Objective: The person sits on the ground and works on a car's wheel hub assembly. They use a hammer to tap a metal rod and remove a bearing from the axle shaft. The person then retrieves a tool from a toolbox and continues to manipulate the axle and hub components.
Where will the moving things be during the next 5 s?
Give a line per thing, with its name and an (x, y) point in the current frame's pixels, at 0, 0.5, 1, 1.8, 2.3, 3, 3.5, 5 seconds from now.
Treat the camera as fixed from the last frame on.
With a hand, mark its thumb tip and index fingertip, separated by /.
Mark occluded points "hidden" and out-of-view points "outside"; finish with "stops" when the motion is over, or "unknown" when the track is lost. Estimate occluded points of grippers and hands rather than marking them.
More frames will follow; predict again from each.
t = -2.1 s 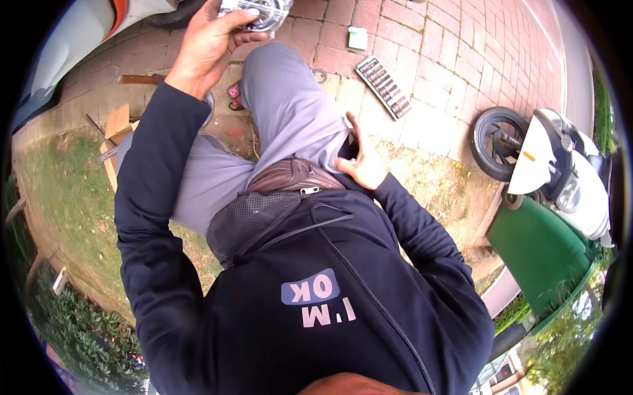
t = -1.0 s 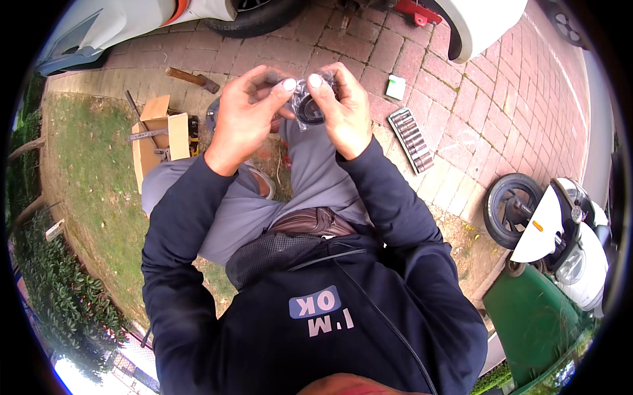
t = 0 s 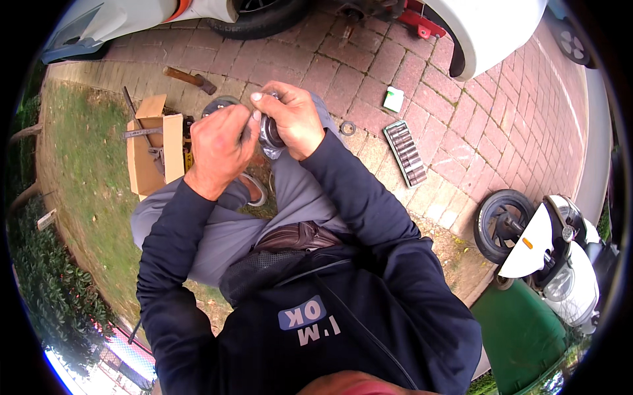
round metal bearing: (273, 130) (290, 99) (281, 97) (222, 98) (285, 87) (351, 49) (363, 29) (358, 23)
clear plastic wrapper: (269, 143) (298, 91) (298, 79) (330, 109) (378, 138) stops
left hand: (254, 113)/(248, 114) (300, 157)/(287, 157) (265, 108)/(252, 80) (219, 96)/(215, 87) (289, 80)/(282, 61) (324, 32)/(318, 29) (346, 32)/(348, 37) (352, 24)/(351, 26)
right hand: (256, 95)/(254, 105) (292, 67)/(288, 73) (292, 66)/(286, 68) (340, 92)/(343, 87) (281, 106)/(293, 61) (352, 40)/(358, 47) (355, 28)/(368, 38) (349, 24)/(356, 32)

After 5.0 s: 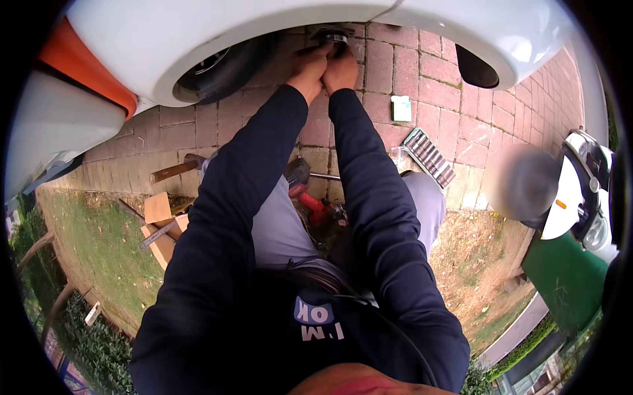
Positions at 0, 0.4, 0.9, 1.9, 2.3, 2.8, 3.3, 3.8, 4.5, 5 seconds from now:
hammer with wooden handle: (178, 170) (178, 170) (178, 170) (178, 170) (178, 170) (178, 170) (178, 170) (178, 170) (176, 170) (214, 175)
left hand: (328, 43)/(327, 44) (326, 46)/(328, 49) (320, 49)/(322, 52) (304, 47)/(303, 46) (311, 46)/(309, 47) (311, 52)/(307, 50) (231, 74)/(245, 63) (224, 219)/(227, 215) (188, 156)/(186, 163) (176, 249)/(166, 241)
right hand: (325, 45)/(335, 49) (328, 45)/(332, 45) (324, 49)/(333, 47) (323, 53)/(330, 52) (321, 51)/(329, 53) (318, 49)/(316, 53) (334, 44)/(334, 48) (352, 70)/(351, 72) (320, 157)/(320, 154) (200, 132)/(191, 135)

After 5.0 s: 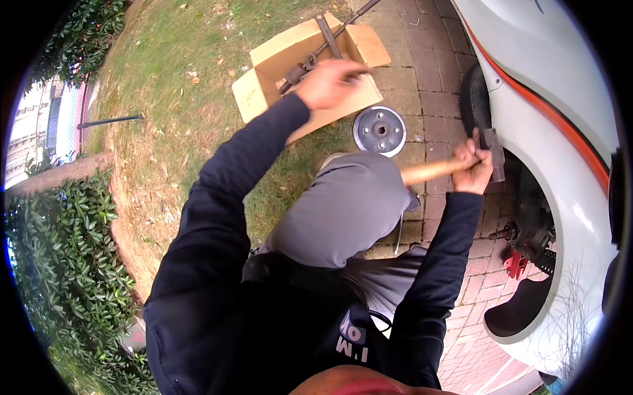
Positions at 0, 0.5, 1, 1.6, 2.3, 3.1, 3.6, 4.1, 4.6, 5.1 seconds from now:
hammer with wooden handle: (457, 165) (424, 245) (435, 229) (422, 320) (421, 313) (441, 299) (451, 276) (435, 263) (429, 279) hidden
dark metal pipe: hidden (341, 99) (318, 91) (461, 239) (466, 233) (457, 224) (428, 136) (300, 79) (324, 104) (317, 85)
left hand: (359, 85)/(367, 71) (316, 104)/(315, 94) (317, 94)/(312, 97) (448, 252)/(443, 246) (452, 247)/(453, 234) (454, 234)/(446, 230) (403, 140)/(405, 126) (290, 94)/(286, 82) (315, 114)/(309, 110) (315, 98)/(311, 93)
right hand: (481, 148)/(475, 132) (442, 209)/(438, 209) (427, 221)/(428, 222) (418, 304)/(427, 300) (418, 294)/(422, 290) (435, 290)/(445, 294) (448, 269)/(451, 272) (427, 253)/(435, 249) (416, 260)/(420, 258) (410, 239)/(420, 242)

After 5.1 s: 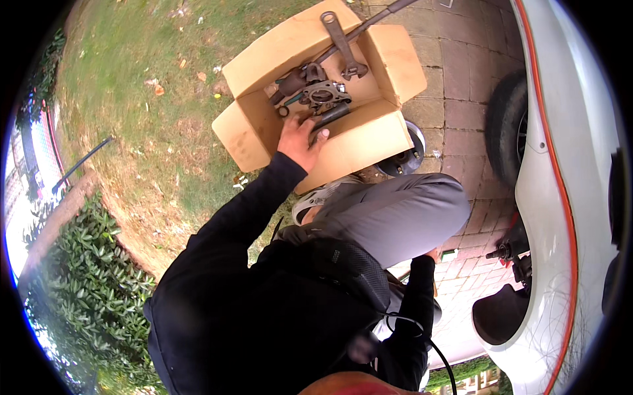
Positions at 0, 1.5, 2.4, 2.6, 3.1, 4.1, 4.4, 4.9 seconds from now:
hammer with wooden handle: hidden (386, 365) outside outside outside outside (456, 393) (448, 394)
left hand: (327, 133)/(319, 120) (467, 358)/(457, 361) outside outside outside outside outside outside
right hand: (416, 239)/(424, 239) (396, 363)/(394, 362) outside outside outside outside outside/(459, 394) outside/(451, 394)

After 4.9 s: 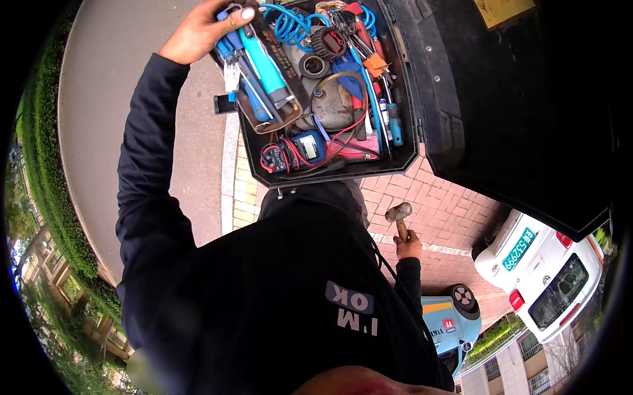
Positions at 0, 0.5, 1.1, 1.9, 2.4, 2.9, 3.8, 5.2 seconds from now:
hammer with wooden handle: (401, 222) (399, 225) (391, 229) (467, 245) (539, 250) (580, 251) (589, 194) (544, 162)
small tray of blue tools: (255, 71) (268, 101) (267, 101) hidden hidden hidden hidden hidden
flat-tipped steel rod: hidden hidden hidden (482, 294) hidden hidden (590, 191) (534, 176)
left hand: (246, 17)/(251, 8) (281, 72)/(278, 58) (383, 94)/(391, 89) (460, 316)/(465, 300) unknown
right hand: (396, 238)/(405, 234) (392, 241)/(401, 238) (384, 244)/(394, 241) (458, 255)/(466, 252) unknown

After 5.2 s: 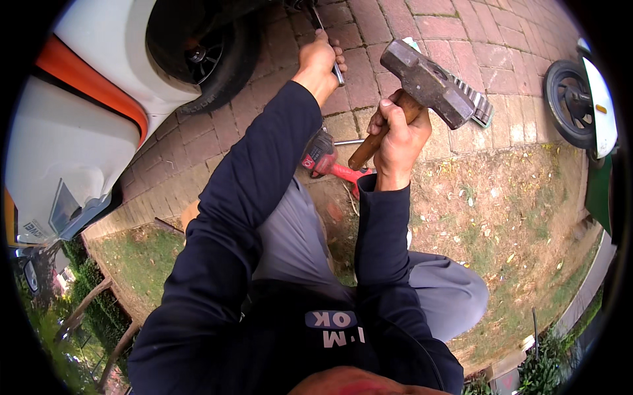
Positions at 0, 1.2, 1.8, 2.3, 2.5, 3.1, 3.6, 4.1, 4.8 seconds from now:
hammer with wooden handle: (405, 107) (371, 142) (373, 133) (369, 131) (358, 132) (361, 156) (345, 152) (351, 151) (336, 150)
flat-tipped steel rod: (327, 47) (335, 52) (352, 57) (317, 50) (315, 45) (335, 52) (338, 53) (343, 52) (330, 53)
left hand: (321, 30)/(336, 44) (319, 22)/(333, 32) (341, 32)/(354, 45) (310, 44)/(327, 59) (311, 41)/(326, 57) (326, 34)/(340, 50) (325, 34)/(342, 50) (328, 33)/(346, 46) (321, 34)/(334, 50)
right hand: (386, 102)/(393, 103) (345, 121)/(348, 124) (357, 125)/(361, 127) (354, 125)/(360, 127) (346, 126)/(350, 126) (366, 132)/(361, 138) (348, 132)/(339, 135) (354, 128)/(346, 134) (342, 128)/(334, 134)

